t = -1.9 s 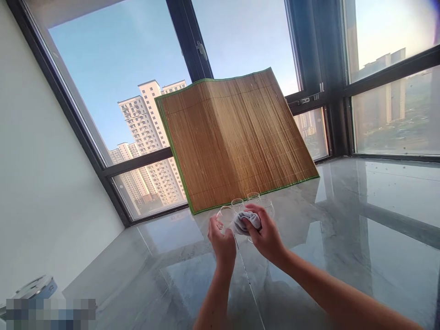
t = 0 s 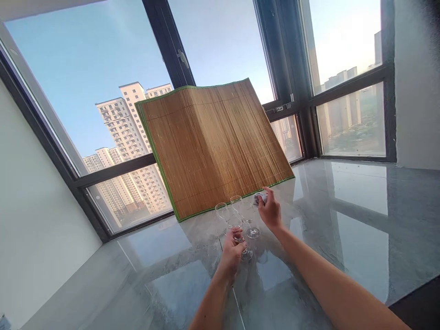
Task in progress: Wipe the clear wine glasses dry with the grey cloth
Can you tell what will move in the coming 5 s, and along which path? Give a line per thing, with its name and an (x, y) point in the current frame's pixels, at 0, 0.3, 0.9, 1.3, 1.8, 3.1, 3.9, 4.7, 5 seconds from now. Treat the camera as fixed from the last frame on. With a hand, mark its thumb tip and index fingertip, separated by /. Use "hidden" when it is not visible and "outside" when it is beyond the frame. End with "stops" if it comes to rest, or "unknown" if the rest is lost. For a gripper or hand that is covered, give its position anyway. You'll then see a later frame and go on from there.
grey cloth: (261, 199) (257, 203) (258, 204) stops
clear wine glass: (242, 240) (242, 241) (242, 242) (242, 242) (242, 243) (225, 238) (193, 255) (189, 258) (187, 261)
clear wine glass: (223, 216) (223, 216) (223, 216) (223, 216) (223, 217) (215, 217) (191, 229) (188, 230) (187, 231)
clear wine glass: hidden hidden (233, 229) (233, 229) (232, 230) (218, 230) (187, 244) (183, 247) (182, 249)
left hand: (248, 241)/(242, 230) (251, 243)/(244, 230) (228, 252)/(234, 238) (249, 255)/(242, 235) (250, 251)/(245, 233) (233, 247)/(234, 235) (202, 260)/(207, 246) (198, 264)/(202, 248) (196, 267)/(200, 250)

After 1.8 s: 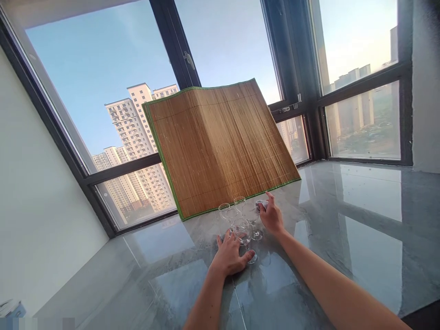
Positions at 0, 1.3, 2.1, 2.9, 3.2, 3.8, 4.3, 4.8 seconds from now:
clear wine glass: (246, 244) (229, 238) (197, 253) (193, 256) (191, 259) (188, 262) stops
clear wine glass: (227, 217) (219, 217) (195, 228) stops
clear wine glass: (236, 230) (222, 230) (191, 243) (188, 246) (186, 247) (185, 248) (188, 243) (188, 243)
left hand: (255, 252)/(249, 234) (237, 248)/(239, 236) (206, 259)/(211, 245) (202, 263)/(206, 247) (200, 266)/(204, 249) (196, 276)/(198, 255) (228, 278)/(228, 276) (265, 235)/(253, 222)

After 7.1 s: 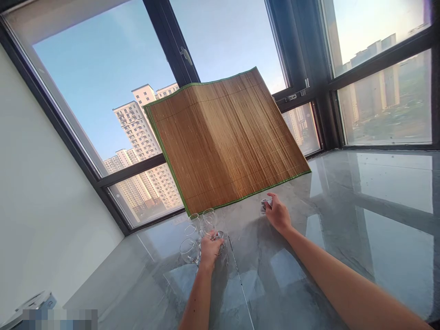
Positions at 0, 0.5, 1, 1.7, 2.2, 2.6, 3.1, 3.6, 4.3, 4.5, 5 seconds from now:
grey cloth: (267, 204) (267, 205) (265, 205) (262, 206) (247, 216) (241, 216) (247, 207) (246, 221) (244, 228) (242, 231) (252, 219)
clear wine glass: (193, 257) (193, 257) (193, 257) (247, 228) (236, 225) (230, 224) (242, 229) (240, 228) (229, 226) (234, 224) (247, 213)
right hand: (268, 203)/(268, 195) (268, 202)/(267, 195) (267, 202)/(266, 195) (263, 204)/(263, 194) (244, 211)/(247, 202) (239, 216)/(239, 205) (247, 207)/(244, 199) (246, 219)/(241, 213) (241, 224)/(242, 210) (239, 233)/(236, 216) (245, 218)/(250, 206)

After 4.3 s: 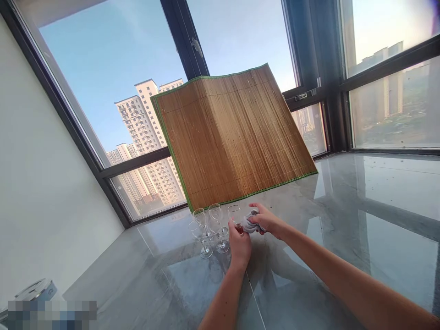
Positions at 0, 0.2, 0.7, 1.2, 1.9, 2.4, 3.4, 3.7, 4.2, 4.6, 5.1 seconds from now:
grey cloth: (251, 224) (249, 227) (258, 216) (260, 212) (247, 217) (250, 208) (249, 219) (246, 220) (244, 225) (244, 225) (277, 181)
clear wine glass: (236, 221) (242, 219) (255, 209) (258, 204) stops
clear wine glass: (219, 234) (219, 234) (219, 234) (217, 233) (230, 223) (237, 221) (238, 223) (237, 223) (236, 227) (237, 226) (245, 220)
left hand: (244, 230)/(235, 217) (252, 236)/(237, 215) (239, 229)/(230, 211) (225, 233)/(207, 228) (232, 233)/(222, 221) (239, 238)/(236, 220) (235, 235)/(233, 219) (234, 236)/(233, 220) (231, 237)/(228, 221) (233, 235)/(231, 219) (249, 229)/(244, 218)
right hand: (249, 220)/(249, 206) (247, 229)/(243, 211) (252, 214)/(257, 202) (256, 210)/(261, 201) (247, 222)/(243, 203) (251, 212)/(246, 198) (251, 211)/(248, 194) (250, 212)/(242, 202) (250, 231)/(237, 209) (246, 221)/(239, 211) (280, 179)/(284, 169)

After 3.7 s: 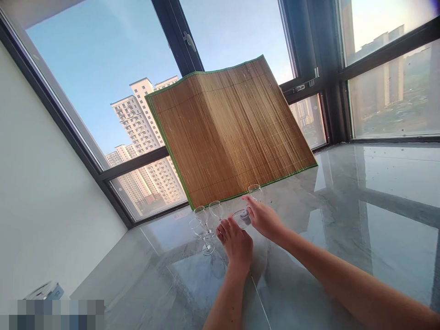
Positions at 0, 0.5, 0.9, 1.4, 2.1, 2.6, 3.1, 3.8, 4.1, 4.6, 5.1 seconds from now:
grey cloth: (246, 216) (245, 221) (244, 221) (276, 176) (269, 181) (242, 212) (239, 223) (245, 213) (243, 216) (241, 225) (241, 225)
clear wine glass: (202, 235) (202, 235) (202, 235) (202, 235) (202, 235) (213, 229) (224, 222) (229, 222) (231, 222) (234, 225) (234, 226)
clear wine glass: (237, 219) (236, 223) (237, 222) (245, 216) (268, 208) stops
left hand: (235, 232)/(233, 217) (232, 233)/(228, 218) (234, 231)/(231, 215) (249, 225)/(244, 214) (245, 227)/(244, 217) unknown
right hand: (250, 208)/(242, 199) (250, 227)/(237, 206) (246, 217)/(239, 207) (279, 174)/(283, 164) (270, 186)/(276, 166) (245, 214)/(240, 201) (241, 222)/(239, 203) (247, 211)/(246, 196) (243, 216)/(240, 202) (240, 220)/(237, 210) (240, 219)/(236, 210)

